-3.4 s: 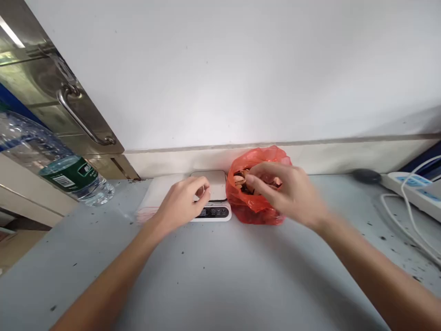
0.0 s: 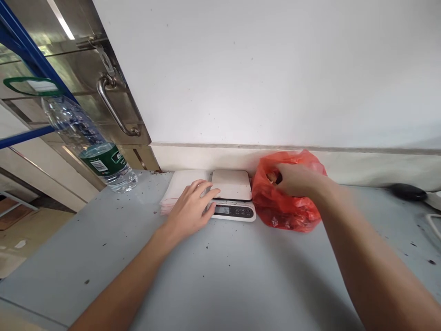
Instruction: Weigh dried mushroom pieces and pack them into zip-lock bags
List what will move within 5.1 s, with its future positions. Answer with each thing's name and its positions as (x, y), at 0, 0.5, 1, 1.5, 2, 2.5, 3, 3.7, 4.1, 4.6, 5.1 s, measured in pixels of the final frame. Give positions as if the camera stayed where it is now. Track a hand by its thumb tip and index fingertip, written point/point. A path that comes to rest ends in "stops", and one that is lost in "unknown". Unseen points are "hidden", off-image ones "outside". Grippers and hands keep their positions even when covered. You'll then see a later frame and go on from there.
handful of dried mushroom pieces: hidden hidden (293, 171) (303, 164) (230, 176) (234, 177) (233, 184) (230, 185) stops
left hand: (211, 200)/(218, 196) (211, 201)/(218, 198) (211, 200)/(219, 197) (213, 201)/(221, 197) (214, 203)/(220, 199) (218, 205)/(222, 198) (219, 205)/(223, 197) (210, 195)/(212, 189) (185, 199)/(196, 186) (184, 201)/(194, 194) (183, 186)/(187, 187)
right hand: (279, 189)/(277, 185) (274, 182)/(279, 179) (295, 182)/(289, 177) (288, 174)/(284, 170) (224, 183)/(216, 175) (231, 181)/(222, 173) (237, 184)/(224, 174) (243, 175)/(245, 180) (254, 169)/(253, 170) (283, 170)/(279, 170) (250, 152)/(244, 156)

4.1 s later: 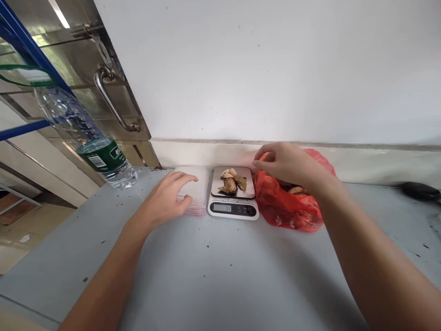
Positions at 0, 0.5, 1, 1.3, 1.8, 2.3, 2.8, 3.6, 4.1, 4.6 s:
clear zip-lock bag: hidden (192, 187) (188, 184) (190, 186) (204, 190) (199, 191) (201, 190) (207, 192) (216, 180) (215, 181)
handful of dried mushroom pieces: (232, 182) (232, 182) (232, 182) hidden hidden hidden (230, 177) (237, 181) (242, 168) (244, 165)
red plastic bag of dried mushrooms: (294, 192) (297, 192) (303, 190) stops
left hand: (185, 197)/(197, 183) (185, 198)/(195, 191) (184, 183)/(188, 184) (193, 177)/(188, 169) (230, 219)/(216, 156) (213, 205)/(209, 162) (211, 203)/(206, 172) (219, 204)/(211, 171) (237, 190)/(225, 157) (244, 186)/(233, 150)
right hand: (258, 166)/(257, 167) (289, 167)/(285, 167) (255, 147)/(248, 151) (213, 179)/(201, 180) (213, 179)/(204, 175) (215, 185)/(206, 186) (223, 188)/(230, 184) (232, 191)/(231, 182) (234, 183)/(234, 167) (232, 177)/(233, 159)

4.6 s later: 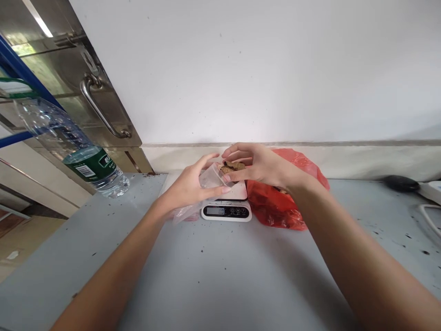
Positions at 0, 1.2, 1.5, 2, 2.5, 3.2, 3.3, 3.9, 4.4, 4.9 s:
clear zip-lock bag: (205, 186) (221, 186) (228, 186) (235, 179) (235, 176) (231, 192) (234, 194) (244, 198) (234, 186) (258, 178)
handful of dried mushroom pieces: (232, 168) (230, 193) (229, 201) (235, 193) (233, 188) (223, 208) (227, 208) (239, 208) (230, 200) (237, 192)
right hand: (221, 181)/(222, 163) (231, 161)/(221, 158) (233, 156)/(246, 163) (250, 159)/(257, 161) (252, 162)/(274, 167) (246, 174)/(264, 187) (245, 173)/(262, 190) (243, 178)/(259, 192) (255, 165)/(259, 176) (259, 179)/(252, 188)

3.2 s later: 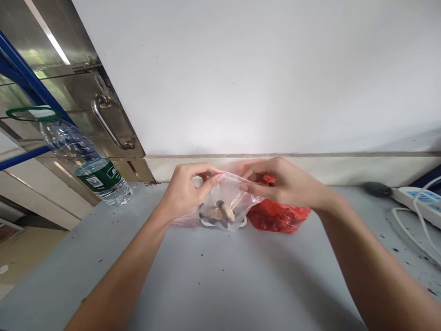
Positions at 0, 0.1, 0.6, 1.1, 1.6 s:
clear zip-lock bag: (228, 200) (230, 202) (239, 205) (230, 195) (250, 188)
handful of dried mushroom pieces: (221, 213) (225, 214) (235, 213) (227, 206) (233, 200)
left hand: (224, 175)/(226, 182) (226, 177)/(229, 183) (230, 185)/(233, 191) (223, 176)/(222, 181) (240, 190)/(239, 178)
right hand: (240, 185)/(255, 196) (240, 184)/(254, 198) (238, 187)/(251, 199) (248, 176)/(251, 185) (251, 189)/(246, 196)

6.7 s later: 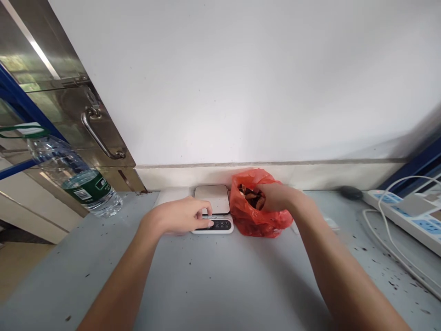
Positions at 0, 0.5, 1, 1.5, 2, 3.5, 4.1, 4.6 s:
handful of dried mushroom pieces: hidden hidden hidden (269, 191) (253, 180) (217, 199) stops
right hand: (266, 211)/(259, 205) (268, 207)/(258, 201) (262, 208)/(255, 205) (269, 200)/(258, 197) (244, 190)/(239, 185) (259, 200)/(260, 198) (228, 195)/(216, 193) (226, 201)/(212, 199)

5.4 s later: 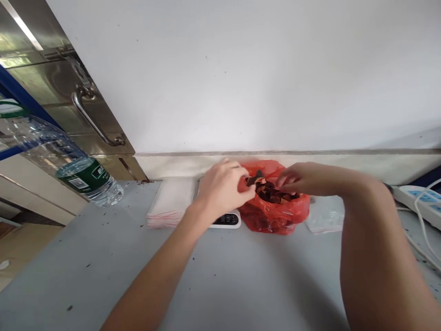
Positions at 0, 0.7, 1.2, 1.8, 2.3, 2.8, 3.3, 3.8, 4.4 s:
brown dried mushroom piece: hidden hidden (216, 188) (216, 188) (216, 188) (216, 188) (207, 185) (204, 183) (212, 184)
left hand: (248, 186)/(244, 187) (212, 186)/(211, 192) (207, 186)/(206, 192) (199, 191)/(199, 196) (191, 191)/(196, 196) (206, 194)/(223, 185) (205, 191)/(213, 182) (199, 186)/(206, 185) (207, 186)/(208, 191)
right hand: (285, 187)/(286, 194) (278, 185)/(277, 190) (267, 180)/(258, 158) (258, 171)/(258, 175) (255, 182)/(261, 190) (226, 186)/(227, 189) (226, 197)/(217, 197) (230, 195)/(220, 188) (229, 187)/(225, 188)

